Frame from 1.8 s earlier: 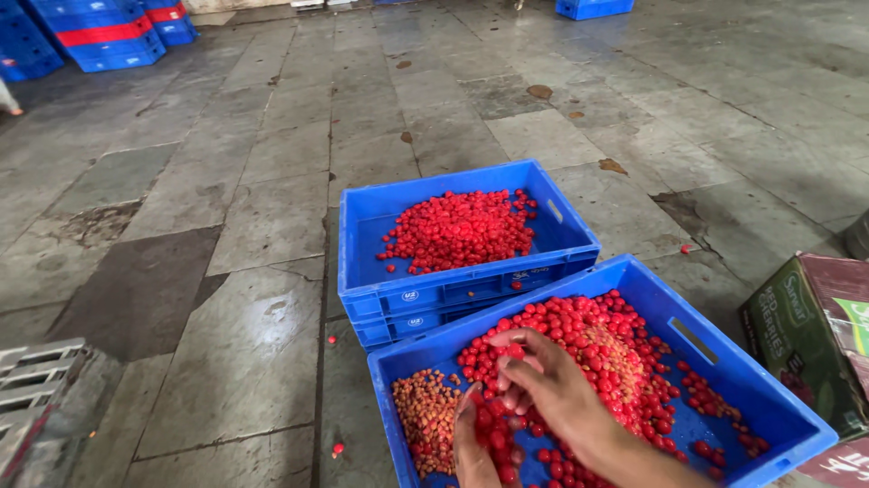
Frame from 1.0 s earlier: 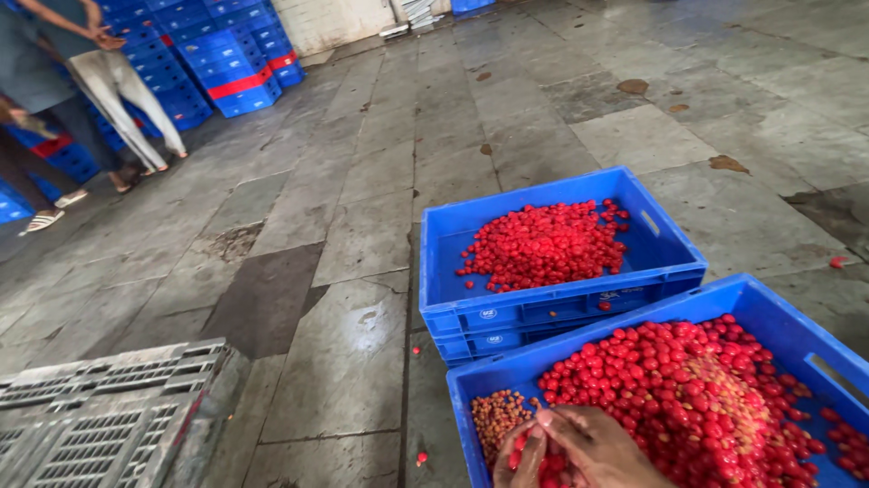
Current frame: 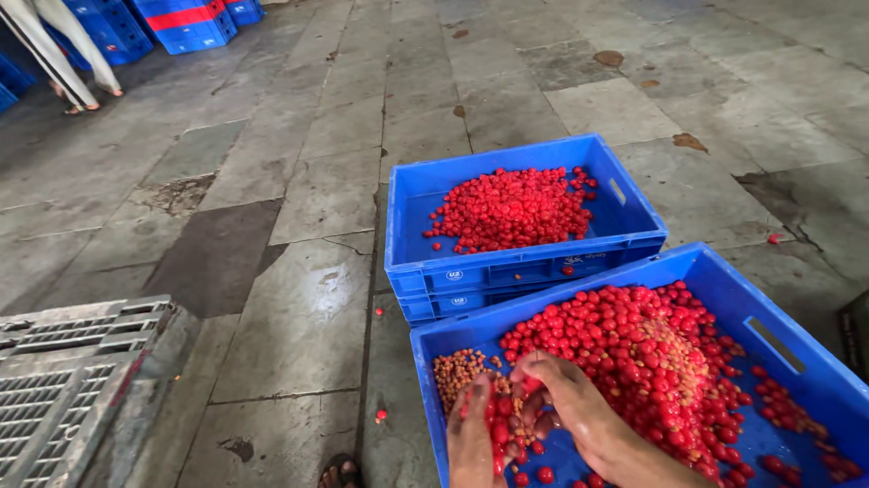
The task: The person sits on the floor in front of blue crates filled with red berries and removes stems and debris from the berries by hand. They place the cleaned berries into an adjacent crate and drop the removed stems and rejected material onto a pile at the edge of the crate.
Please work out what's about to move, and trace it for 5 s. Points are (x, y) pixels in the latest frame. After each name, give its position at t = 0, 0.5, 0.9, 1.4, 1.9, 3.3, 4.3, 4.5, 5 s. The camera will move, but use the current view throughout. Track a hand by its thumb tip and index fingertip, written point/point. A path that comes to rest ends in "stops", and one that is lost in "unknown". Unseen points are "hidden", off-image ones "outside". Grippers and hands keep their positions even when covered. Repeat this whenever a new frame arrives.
handful of red berries: (502, 420) (488, 421) (481, 430) (505, 439) (503, 437) (500, 438) (493, 428) (502, 433) (504, 430)
left hand: (482, 383)/(492, 380) (473, 389)/(476, 376) (472, 389)/(473, 380) (502, 400)/(513, 404) (491, 399)/(505, 404) (488, 397)/(494, 386) (486, 391)/(485, 382) (492, 389)/(505, 379) (499, 393)/(504, 389)
right hand: (525, 354)/(512, 374) (500, 375)/(508, 401) (490, 406)/(491, 428) (511, 377)/(492, 382) (515, 370)/(498, 392) (496, 379)/(494, 373) (495, 361)/(484, 361) (476, 377)/(472, 403) (486, 350)/(499, 407)

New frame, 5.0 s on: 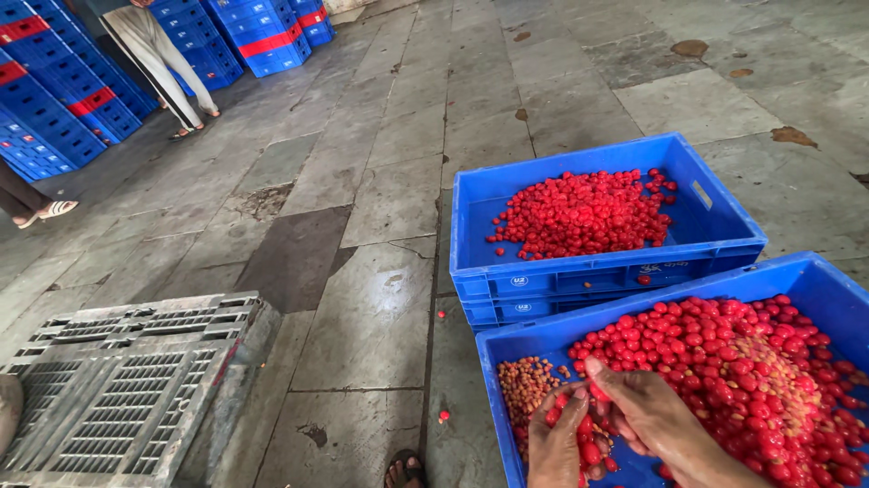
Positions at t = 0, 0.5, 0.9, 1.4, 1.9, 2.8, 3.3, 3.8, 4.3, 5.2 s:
handful of red berries: (587, 431) (589, 434) (590, 438) (583, 438) (584, 432) (573, 433) (584, 445) (582, 441) (564, 431) (579, 435)
left hand: (578, 393)/(583, 390) (581, 394)/(594, 408) (583, 401)/(587, 402) (556, 389)/(584, 380) (569, 393)/(581, 386) (532, 387)/(557, 387) (569, 397)/(580, 397) (566, 400)/(577, 401) (541, 389)/(565, 374) (574, 387)/(585, 371)
right hand: (572, 342)/(585, 403) (563, 359)/(553, 379) (561, 344)/(575, 404) (543, 382)/(545, 395) (560, 360)/(566, 402) (525, 424)/(520, 386) (566, 378)/(578, 416) (560, 366)/(562, 410) (563, 375)/(560, 388) (551, 372)/(552, 399)

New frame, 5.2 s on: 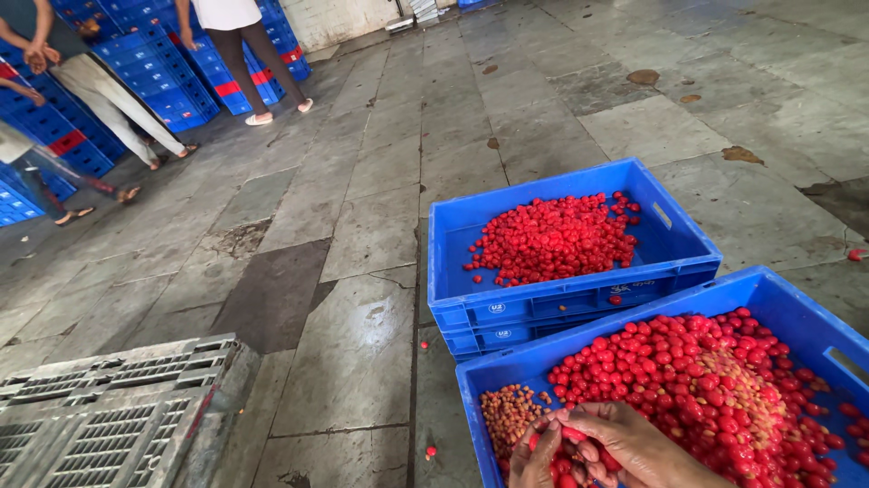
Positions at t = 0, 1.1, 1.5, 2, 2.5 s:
left hand: (559, 409)/(568, 393) (549, 392)/(557, 382) (554, 409)/(549, 396) (519, 394)/(528, 383) (559, 390)/(571, 378)
right hand: (533, 398)/(536, 424) (533, 407)/(542, 436) (530, 392)/(532, 430) (511, 400)/(514, 420) (537, 410)/(532, 427)

